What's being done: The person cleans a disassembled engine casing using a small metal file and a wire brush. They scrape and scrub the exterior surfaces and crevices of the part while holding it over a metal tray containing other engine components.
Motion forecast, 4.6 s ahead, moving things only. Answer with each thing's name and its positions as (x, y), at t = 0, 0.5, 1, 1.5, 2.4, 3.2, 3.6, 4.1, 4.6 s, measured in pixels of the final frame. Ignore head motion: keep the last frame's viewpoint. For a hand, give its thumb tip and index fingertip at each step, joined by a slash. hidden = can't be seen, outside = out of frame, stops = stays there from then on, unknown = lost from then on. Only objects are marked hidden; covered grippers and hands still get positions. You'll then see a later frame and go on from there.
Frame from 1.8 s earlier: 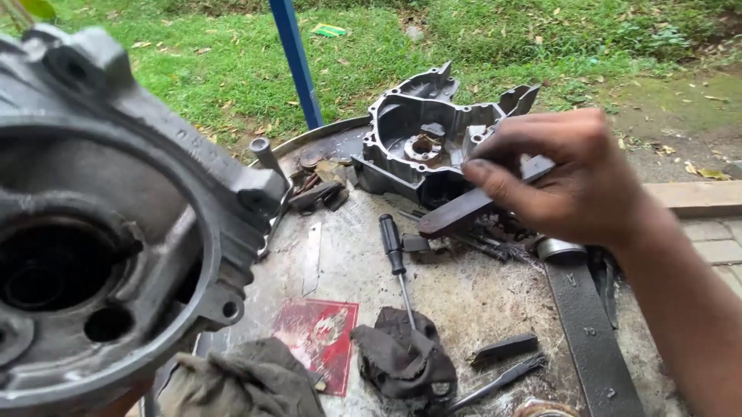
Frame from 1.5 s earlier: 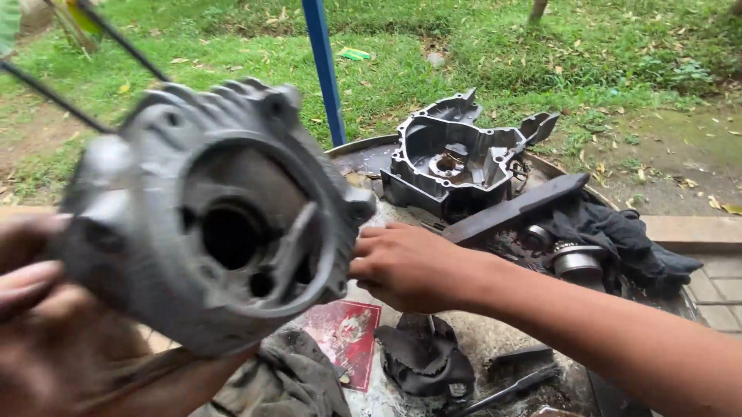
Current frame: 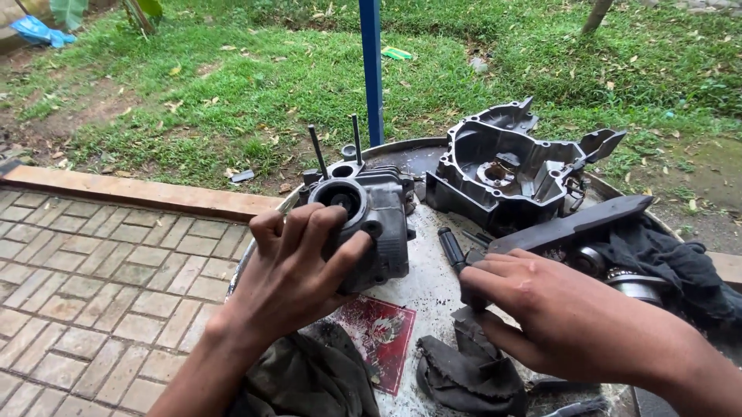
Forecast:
grey finned engine cylinder head: (359, 226) (360, 225) (378, 228) (403, 261) (409, 262) (407, 256) (406, 254) (411, 258) (411, 259)
thin flat metal scraper blade: hidden hidden (470, 312) (478, 321) (480, 288) (463, 286) (459, 281) (469, 284) (468, 286)
left hand: (359, 273)/(360, 239) (375, 294)/(365, 218) (381, 310)/(398, 218) (396, 337)/(416, 245) (424, 338)/(413, 255) (416, 326)/(417, 239) (416, 322)/(414, 235) (424, 325)/(416, 241) (423, 327)/(418, 243)
right hand: (466, 319)/(485, 316) (483, 320)/(494, 314) (484, 323)/(493, 318) (463, 341)/(455, 306) (473, 306)/(487, 306) (453, 303)/(467, 318) (453, 300)/(463, 313) (457, 302)/(477, 319) (455, 305)/(484, 325)

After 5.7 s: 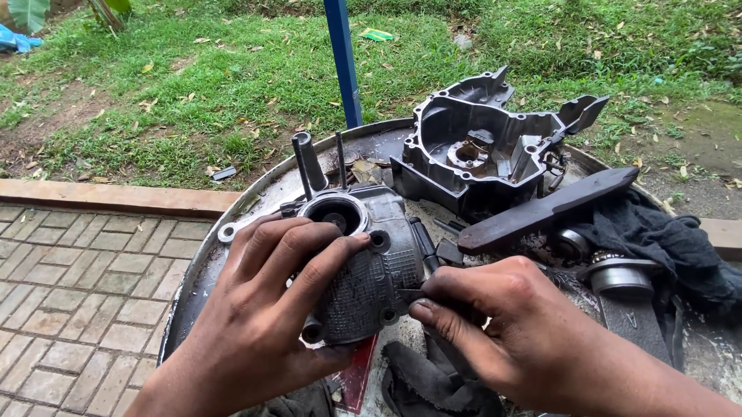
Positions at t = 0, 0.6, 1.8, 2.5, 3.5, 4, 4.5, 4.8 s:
grey finned engine cylinder head: (355, 263) (353, 264) (350, 253) (346, 255) (348, 253) (346, 253) (345, 251) (356, 252)
thin flat metal scraper blade: (417, 297) (417, 294) (418, 280) (417, 275) (416, 274) (419, 270) (419, 272) (438, 254)
left hand: (378, 342)/(359, 239) (379, 339)/(360, 238) (379, 322)/(363, 230) (375, 325)/(364, 228) (391, 327)/(360, 226) (383, 325)/(362, 227) (378, 336)/(363, 227) (396, 318)/(386, 237)
right hand: (413, 313)/(435, 330) (415, 317)/(446, 333) (417, 305)/(438, 320) (417, 297)/(435, 312) (416, 297)/(436, 315) (421, 294)/(443, 312) (417, 293)/(449, 317) (430, 272)/(451, 291)

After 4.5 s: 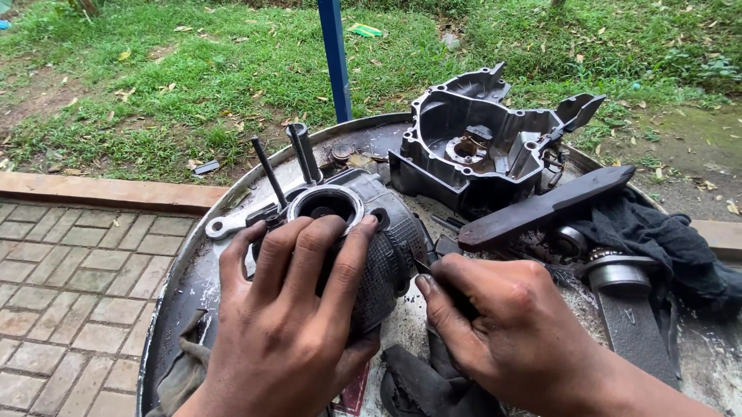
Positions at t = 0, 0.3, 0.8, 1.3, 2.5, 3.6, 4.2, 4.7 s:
thin flat metal scraper blade: (423, 268) (444, 249) (429, 268) (427, 266) (425, 264) (421, 257) stops
left hand: (380, 334)/(369, 220) (405, 315)/(394, 231) (380, 331)/(365, 223) (381, 319)/(370, 222) (389, 323)/(370, 220) (389, 310)/(358, 209) (385, 306)/(351, 206) (389, 310)/(366, 215)
right hand: (422, 290)/(455, 314) (436, 267)/(457, 287) (431, 290)/(460, 305) (424, 286)/(454, 309) (421, 283)/(445, 311) (417, 270)/(432, 296) (414, 268)/(416, 284) (418, 269)/(431, 295)

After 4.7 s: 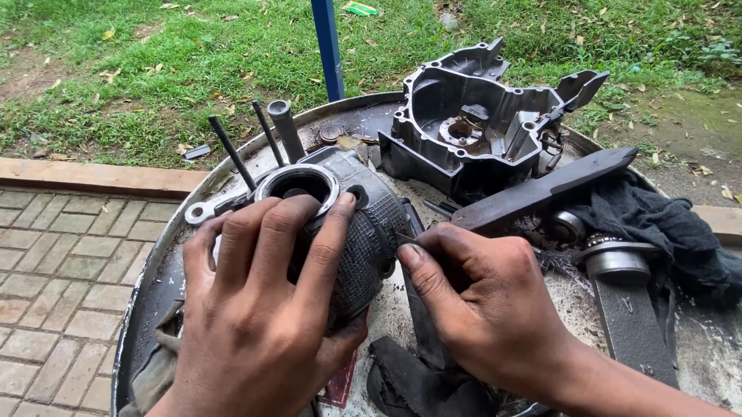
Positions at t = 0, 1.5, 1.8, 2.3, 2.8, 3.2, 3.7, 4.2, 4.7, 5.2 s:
thin flat metal scraper blade: (409, 240) (443, 247) (437, 240) (421, 248) (412, 251) stops
left hand: (373, 301)/(346, 199) (372, 302)/(338, 205) (363, 308)/(352, 211) (365, 307)/(353, 207) (357, 314)/(354, 207) (363, 315)/(354, 205) (357, 323)/(353, 204) (363, 322)/(351, 205) (360, 324)/(351, 208) (353, 331)/(352, 207)
right hand: (404, 258)/(418, 284) (432, 229)/(442, 243) (437, 258)/(441, 263) (420, 273)/(448, 284) (414, 276)/(434, 288) (411, 280)/(415, 283) (409, 279)/(414, 284) (411, 279)/(422, 290) stops

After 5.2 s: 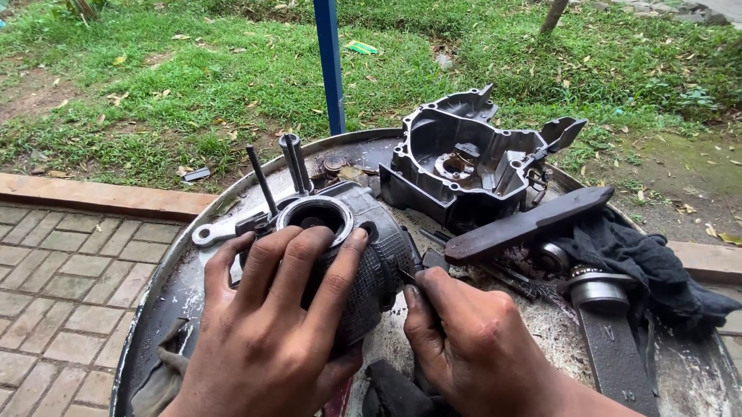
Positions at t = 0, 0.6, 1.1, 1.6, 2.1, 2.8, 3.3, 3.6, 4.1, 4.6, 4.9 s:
grey finned engine cylinder head: (339, 258) (333, 254) (335, 255) (341, 257) (341, 256) (354, 274) (340, 264) stops
thin flat metal scraper blade: (410, 278) (408, 271) (414, 270) (413, 278) (407, 277) (446, 249) (423, 274) (420, 275) stops
left hand: (354, 353)/(359, 235) (359, 337)/(350, 225) (363, 328)/(352, 231) (357, 340)/(357, 237) (363, 346)/(362, 236) (365, 337)/(388, 252) (350, 372)/(365, 238) (352, 369)/(367, 239) (355, 370)/(366, 237) (360, 363)/(366, 238) (365, 356)/(365, 236)
right hand: (410, 301)/(419, 318) (406, 288)/(410, 304) (420, 288)/(414, 288) (416, 303)/(421, 306) (426, 303)/(413, 281) (456, 247)/(473, 259) (427, 296)/(446, 305) (422, 299)/(448, 307) (413, 305)/(433, 320) (412, 297)/(441, 323) (413, 295)/(440, 319)

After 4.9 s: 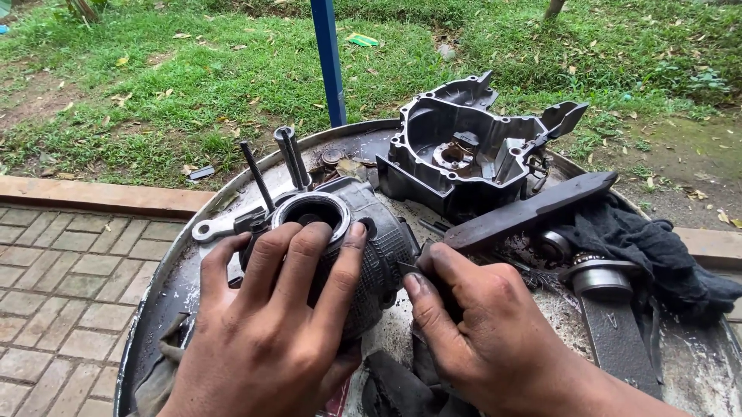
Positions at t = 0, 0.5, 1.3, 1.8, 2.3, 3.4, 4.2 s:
thin flat metal scraper blade: (413, 269) (413, 265) (413, 267) (413, 265) (412, 267) (433, 311) (420, 282)
left hand: (361, 347)/(357, 227) (374, 329)/(355, 228) (345, 286)/(357, 227) (342, 287)/(357, 229) (339, 273)/(355, 229) (365, 339)/(354, 225) (360, 337)/(358, 227)

